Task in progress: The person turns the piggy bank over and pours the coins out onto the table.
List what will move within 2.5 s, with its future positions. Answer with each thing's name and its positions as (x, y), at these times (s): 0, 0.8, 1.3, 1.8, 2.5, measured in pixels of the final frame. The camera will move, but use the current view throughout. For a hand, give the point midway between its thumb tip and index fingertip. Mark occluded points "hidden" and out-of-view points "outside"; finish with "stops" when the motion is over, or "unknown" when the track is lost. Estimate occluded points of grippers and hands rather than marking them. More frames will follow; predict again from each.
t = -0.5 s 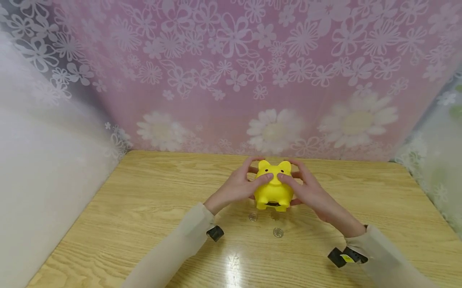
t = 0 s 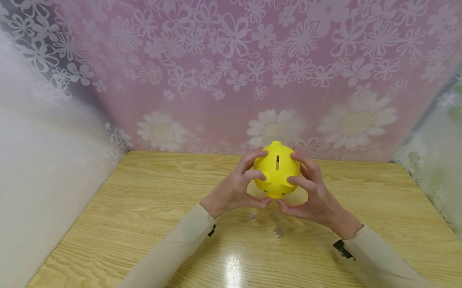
yellow piggy bank: (276, 170) (272, 181) (271, 193) (272, 184) (295, 187)
left hand: (271, 189) (272, 169) (272, 169) (274, 172) (300, 185)
right hand: (289, 190) (283, 171) (283, 169) (283, 172) (309, 180)

